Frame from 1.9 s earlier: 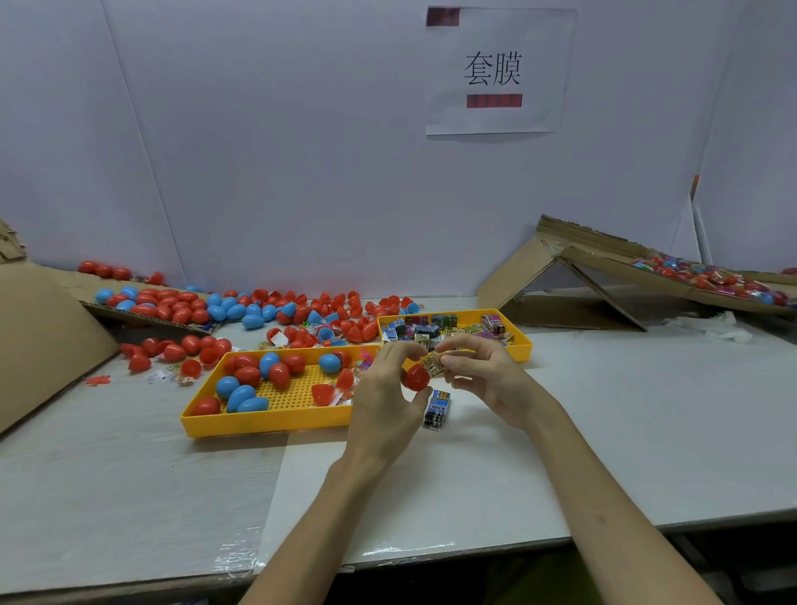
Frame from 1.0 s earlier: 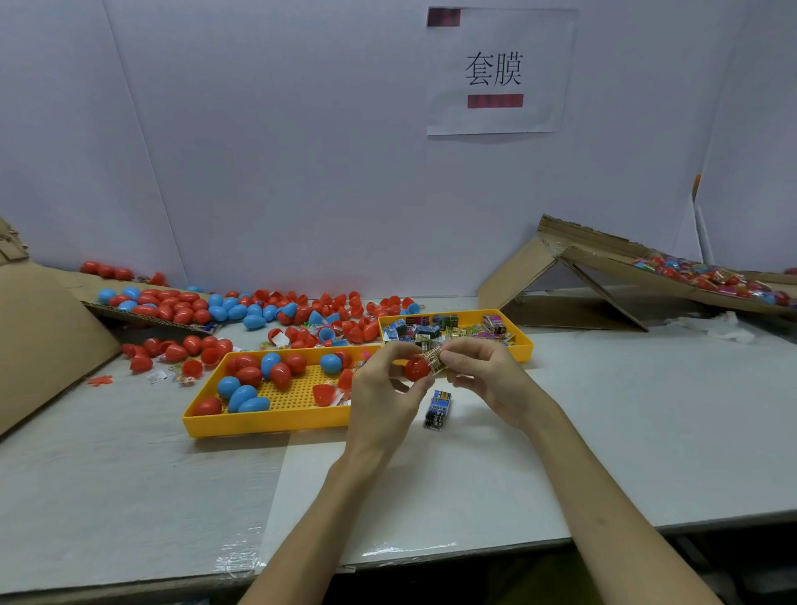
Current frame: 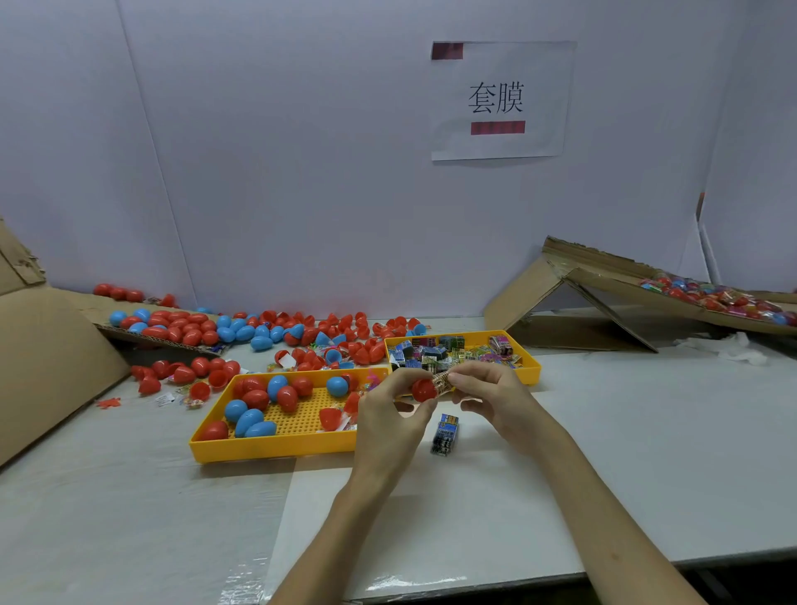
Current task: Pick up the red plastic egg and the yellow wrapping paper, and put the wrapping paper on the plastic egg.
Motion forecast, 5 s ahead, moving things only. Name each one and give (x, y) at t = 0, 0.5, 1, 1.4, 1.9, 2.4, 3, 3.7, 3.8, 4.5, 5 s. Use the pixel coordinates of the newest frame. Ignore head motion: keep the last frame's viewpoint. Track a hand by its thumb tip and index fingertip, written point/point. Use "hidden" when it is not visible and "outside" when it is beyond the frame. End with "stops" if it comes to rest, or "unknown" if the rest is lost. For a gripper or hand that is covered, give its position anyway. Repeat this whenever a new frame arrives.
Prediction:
red plastic egg: (423, 389) (425, 390) (417, 380) (413, 377) (413, 378) (415, 370) (414, 367) (413, 361) (412, 361) stops
yellow wrapping sleeve: (441, 383) (437, 384) (425, 367) (420, 363) (418, 365) (415, 360) (414, 354) (411, 356) (411, 357) (410, 357) (408, 364)
left hand: (436, 397)/(435, 374) (441, 398)/(432, 373) (433, 380)/(418, 365) (423, 374)/(411, 361) (424, 377)/(410, 367) (415, 369)/(411, 367) (403, 361)/(420, 357) (410, 369)/(422, 360) (410, 369)/(424, 360) (409, 364)/(416, 355) (409, 367)/(422, 361)
right hand: (446, 377)/(440, 379) (445, 381)/(437, 383) (457, 374)/(458, 374) (410, 394)/(429, 376) (416, 393)/(429, 385) (417, 386)/(428, 366) (424, 384)/(430, 362) (427, 379)/(429, 358) (427, 381)/(430, 362) (420, 383)/(425, 354) (425, 380)/(424, 361)

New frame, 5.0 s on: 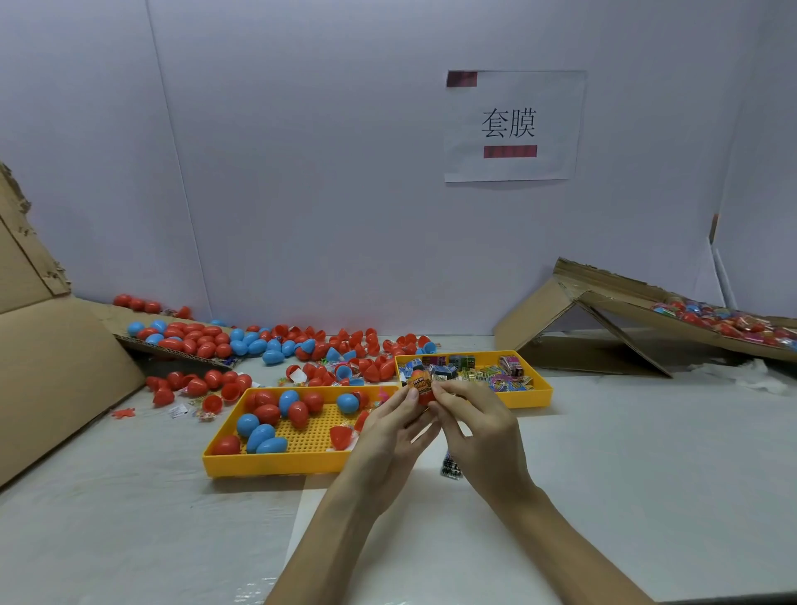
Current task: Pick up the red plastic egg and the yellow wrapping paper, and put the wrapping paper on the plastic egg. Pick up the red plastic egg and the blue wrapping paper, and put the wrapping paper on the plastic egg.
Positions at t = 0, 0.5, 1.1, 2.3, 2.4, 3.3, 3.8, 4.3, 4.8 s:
red plastic egg: (421, 385) (422, 385) (432, 387) (449, 389) (477, 377) (641, 294) hidden hidden hidden
yellow wrapping sleeve: (422, 385) (423, 387) (432, 390) (451, 390) (482, 379) (641, 294) hidden hidden hidden
blue wrapping sleeve: (454, 458) (454, 458) (454, 458) (454, 458) (454, 458) (472, 455) stops
stack of printed wrapping sleeves: (451, 468) (451, 468) (451, 468) (451, 468) (451, 468) (472, 457) (464, 461) stops
left hand: (421, 388)/(434, 381) (422, 388)/(436, 383) (421, 384)/(430, 371) (428, 387)/(421, 376) (445, 403)/(441, 392) (453, 462)/(476, 421) (449, 461)/(460, 419) stops
right hand: (437, 400)/(436, 381) (436, 402)/(437, 384) (426, 410)/(434, 365) (436, 395)/(444, 370) (462, 378)/(468, 369) (460, 425)/(454, 427) (466, 443)/(463, 427) (473, 439)/(472, 429) (475, 442)/(473, 433)

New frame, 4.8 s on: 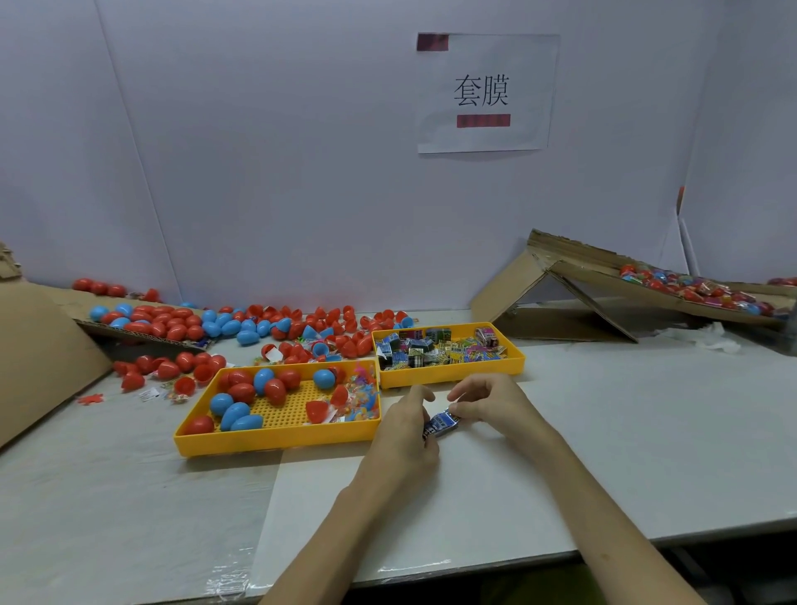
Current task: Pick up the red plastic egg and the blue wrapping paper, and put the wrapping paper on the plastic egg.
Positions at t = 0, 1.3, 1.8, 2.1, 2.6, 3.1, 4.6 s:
blue wrapping sleeve: (441, 423) (441, 426) (467, 399) (458, 387) (446, 396) (476, 358) (458, 380)
left hand: (428, 427)/(435, 391) (436, 429)/(437, 400) (437, 427)/(436, 401) (437, 427)/(437, 401) (437, 389)/(422, 367) (428, 396)/(426, 381) (435, 409)/(440, 411)
right hand: (450, 410)/(448, 402) (449, 411)/(447, 404) (485, 384)/(476, 380) (478, 376)/(471, 371) (446, 384)/(443, 364) (486, 358)/(485, 352) (468, 366)/(466, 360)

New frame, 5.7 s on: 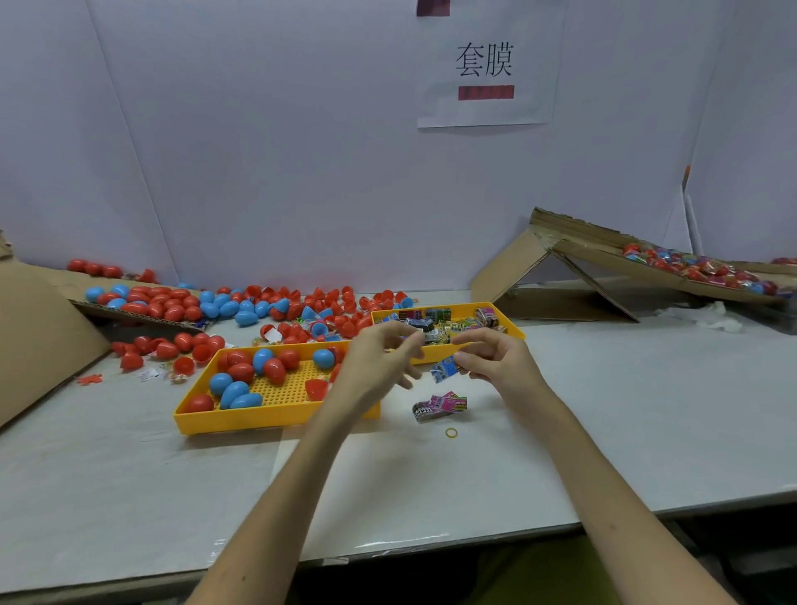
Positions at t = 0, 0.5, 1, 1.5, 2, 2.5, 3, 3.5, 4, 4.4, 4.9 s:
red plastic egg: (274, 371) (274, 371) (274, 371) (274, 371) (274, 371) (269, 359) (368, 319) (417, 337) (427, 349) stops
blue wrapping sleeve: (446, 368) (451, 361) (447, 357) (448, 355) (444, 355) (447, 340) (447, 338) (445, 338) (448, 352) (446, 350) (443, 356)
left hand: (419, 333)/(420, 338) (447, 369)/(451, 368) (440, 352)/(442, 363) (433, 349)/(436, 359) (430, 340)/(425, 350) (269, 364)/(283, 356) (360, 312)/(367, 312) (417, 336)/(418, 326) (427, 346)/(426, 337) (426, 346)/(428, 336) (434, 350)/(431, 337)
right hand: (453, 354)/(451, 341) (458, 336)/(451, 329) (456, 346)/(447, 354) (457, 343)/(453, 350) (451, 355)/(441, 355) (461, 341)/(447, 333) (461, 337)/(451, 330) (457, 351)/(446, 336) (452, 352)/(444, 340) (450, 352)/(443, 341) (448, 354)/(440, 345)

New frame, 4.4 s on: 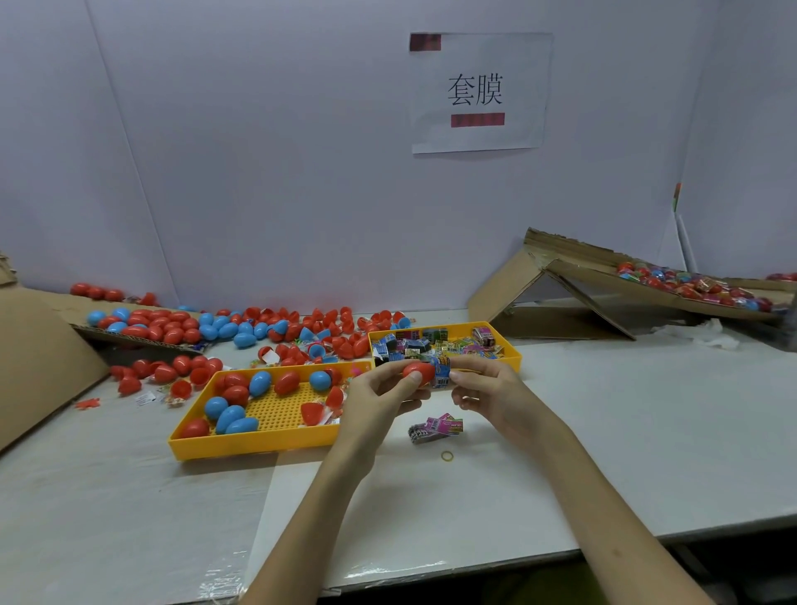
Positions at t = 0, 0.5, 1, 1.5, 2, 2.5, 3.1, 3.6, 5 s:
red plastic egg: (418, 373) (419, 378) (420, 376) (421, 382) (423, 391) (420, 386) (426, 380) stops
blue wrapping sleeve: (441, 372) (438, 377) (442, 375) (440, 378) (445, 389) (438, 389) (457, 362) (443, 370) (443, 370)
left hand: (420, 368)/(422, 358) (428, 372)/(425, 359) (425, 372)/(426, 365) (421, 370)/(425, 364) (426, 371)/(442, 377) (419, 370)/(434, 373) (417, 367)/(427, 364) (415, 364)/(426, 363) (433, 376)/(426, 352)
right hand: (444, 374)/(438, 363) (443, 375)/(435, 366) (448, 373)/(443, 343) (447, 370)/(441, 354) (454, 361)/(434, 357) (436, 377)/(426, 367) (453, 359)/(463, 356) (450, 363)/(443, 366) (446, 372)/(442, 375)

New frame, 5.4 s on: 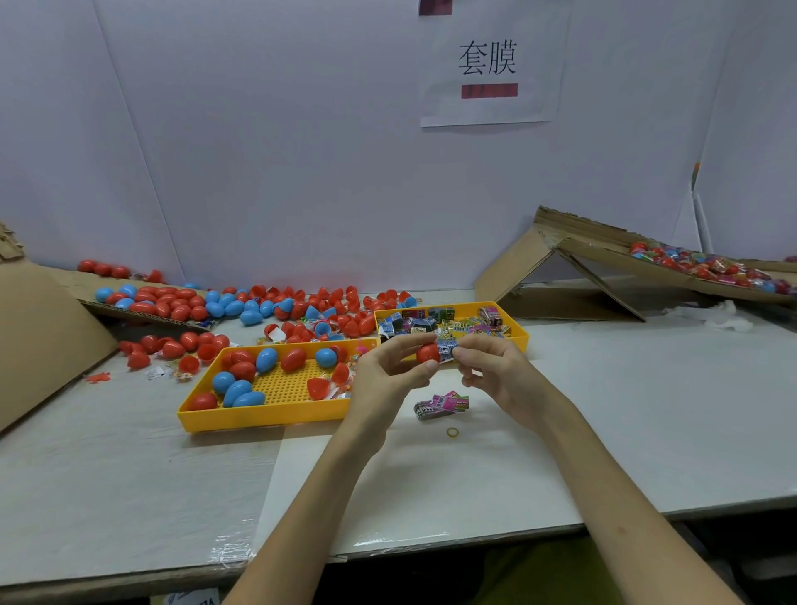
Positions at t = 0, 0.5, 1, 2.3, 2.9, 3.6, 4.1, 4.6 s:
red plastic egg: (428, 355) (434, 364) (425, 353) (425, 345) (423, 346) (413, 347) (412, 352) (429, 346)
blue wrapping sleeve: (446, 351) (445, 350) (428, 338) (423, 334) (419, 340) (413, 343) (409, 351) (427, 341)
left hand: (440, 356)/(433, 331) (450, 368)/(437, 342) (437, 355)/(421, 344) (425, 348)/(428, 340) (418, 337)/(432, 335) (404, 339)/(434, 337) (396, 339)/(441, 355) (425, 344)/(423, 329)
right hand: (450, 350)/(447, 356) (446, 352)/(447, 356) (447, 355)/(450, 351) (439, 354)/(440, 329) (429, 357)/(428, 326) (422, 360)/(425, 330) (425, 355)/(425, 336) (432, 343)/(428, 324)

